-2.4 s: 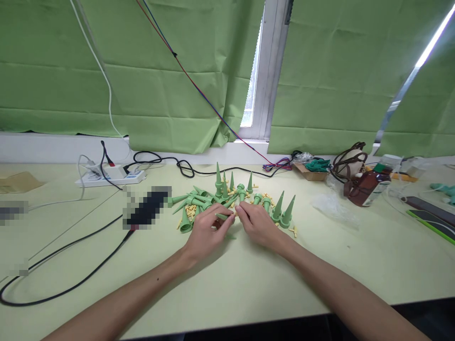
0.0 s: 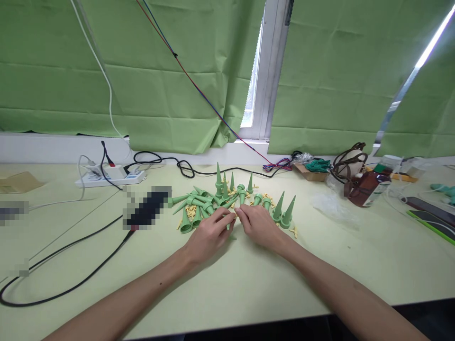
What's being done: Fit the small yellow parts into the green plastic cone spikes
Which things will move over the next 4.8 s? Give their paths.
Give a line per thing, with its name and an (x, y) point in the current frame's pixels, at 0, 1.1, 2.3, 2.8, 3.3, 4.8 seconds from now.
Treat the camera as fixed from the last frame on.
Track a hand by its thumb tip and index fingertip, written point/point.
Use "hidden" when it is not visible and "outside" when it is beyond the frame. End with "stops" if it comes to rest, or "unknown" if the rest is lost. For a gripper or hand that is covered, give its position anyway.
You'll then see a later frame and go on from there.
green plastic cone spike: (228, 224) (227, 222) (229, 217) (238, 208) (247, 201) (233, 201)
left hand: (229, 223)/(238, 221) (222, 228)/(234, 229) (226, 225)/(233, 221) (232, 223)/(234, 214) (243, 242)/(236, 253) (242, 242)/(246, 245)
right hand: (236, 209)/(243, 223) (227, 226)/(230, 227) (229, 221)/(226, 217) (240, 209)/(240, 211) (247, 200)/(243, 200) (234, 193)/(235, 200)

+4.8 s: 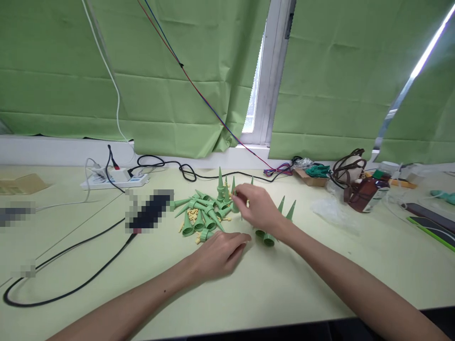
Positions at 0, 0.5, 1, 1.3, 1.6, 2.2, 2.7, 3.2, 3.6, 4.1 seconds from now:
green plastic cone spike: (235, 205) (237, 173) (235, 175) (235, 181) stops
green plastic cone spike: (243, 202) (243, 202) (243, 202) (243, 202) (243, 202) (243, 202) (241, 209) (240, 215) (239, 213) (232, 218)
left hand: (243, 245)/(247, 249) (245, 248)/(248, 252) (245, 248)/(249, 253) (245, 248)/(248, 253) (245, 248)/(249, 254) (245, 249)/(246, 256) (246, 250)/(245, 259) (245, 250)/(244, 260) (243, 243)/(246, 248) (235, 223)/(234, 221)
right hand: (236, 197)/(237, 203) (238, 160)/(237, 164) (235, 162)/(235, 166) (235, 167)/(236, 172) (234, 169)/(235, 173) (245, 194)/(244, 194) (246, 198)/(246, 199) (245, 202)/(247, 203) (245, 202)/(245, 207) (238, 210)/(240, 219)

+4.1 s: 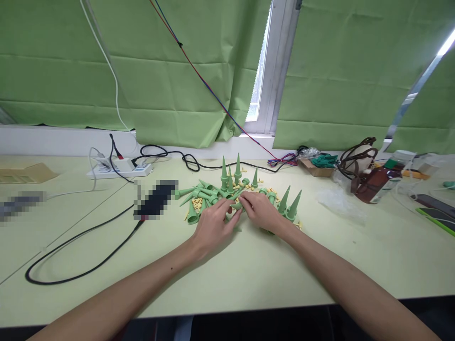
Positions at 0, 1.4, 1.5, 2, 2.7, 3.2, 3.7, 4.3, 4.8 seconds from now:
green plastic cone spike: (237, 205) (236, 211) (236, 211) (237, 210) (238, 210) (233, 202) (229, 197) stops
small yellow plastic part: hidden hidden hidden hidden (248, 196) (239, 194) stops
left hand: (238, 212)/(237, 210) (239, 210)/(237, 219) (240, 211)/(237, 220) (240, 214)/(238, 218) (240, 212)/(238, 219) (237, 204)/(234, 212) (232, 199)/(231, 201) stops
right hand: (241, 199)/(244, 208) (251, 202)/(249, 201) (251, 203)/(249, 201) (251, 202)/(249, 201) (251, 198)/(247, 199) (242, 195)/(237, 195) (244, 193)/(239, 195) (244, 196)/(238, 198) (243, 196)/(238, 199)

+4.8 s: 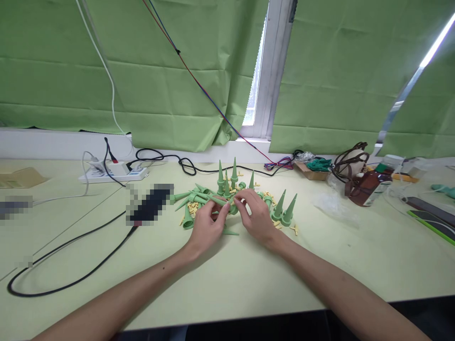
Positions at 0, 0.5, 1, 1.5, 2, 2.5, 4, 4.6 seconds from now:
small yellow plastic part: (233, 200) (234, 200) (234, 201) (234, 201) (235, 200) (239, 196) (238, 198) (241, 193)

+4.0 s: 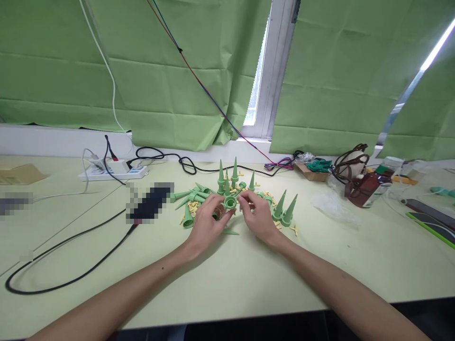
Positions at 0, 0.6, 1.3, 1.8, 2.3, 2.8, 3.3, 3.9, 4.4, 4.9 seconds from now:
green plastic cone spike: (230, 203) (232, 199) (234, 206) (233, 200) (232, 200) (232, 202) (234, 204) (238, 212) (235, 206) (231, 207)
left hand: (232, 210)/(228, 207) (225, 199)/(228, 210) (229, 203)/(228, 221) (234, 207)/(236, 206) (236, 211)/(233, 205) (235, 210)/(232, 202) (226, 201)/(232, 223) (235, 208)/(229, 221) (237, 212)/(226, 218) (231, 211)/(231, 210)

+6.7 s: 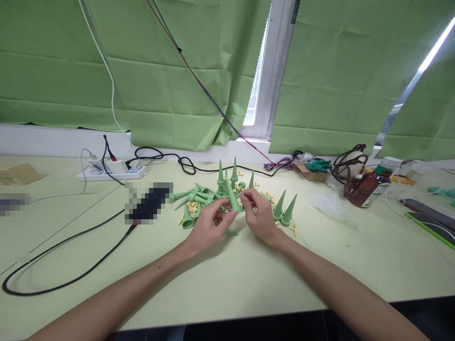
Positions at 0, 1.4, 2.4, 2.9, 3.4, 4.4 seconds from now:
small yellow plastic part: (241, 193) (240, 196) hidden hidden hidden (234, 203)
left hand: (237, 212)/(236, 206) (231, 200)/(236, 200) (235, 211)/(233, 199) (232, 212)/(235, 201) (229, 204)/(227, 193) (232, 208)/(228, 186)
right hand: (243, 197)/(240, 201) (243, 199)/(239, 201) (240, 201)/(238, 202) (239, 200)/(237, 203) (238, 200)/(237, 202) (235, 203)/(237, 211)

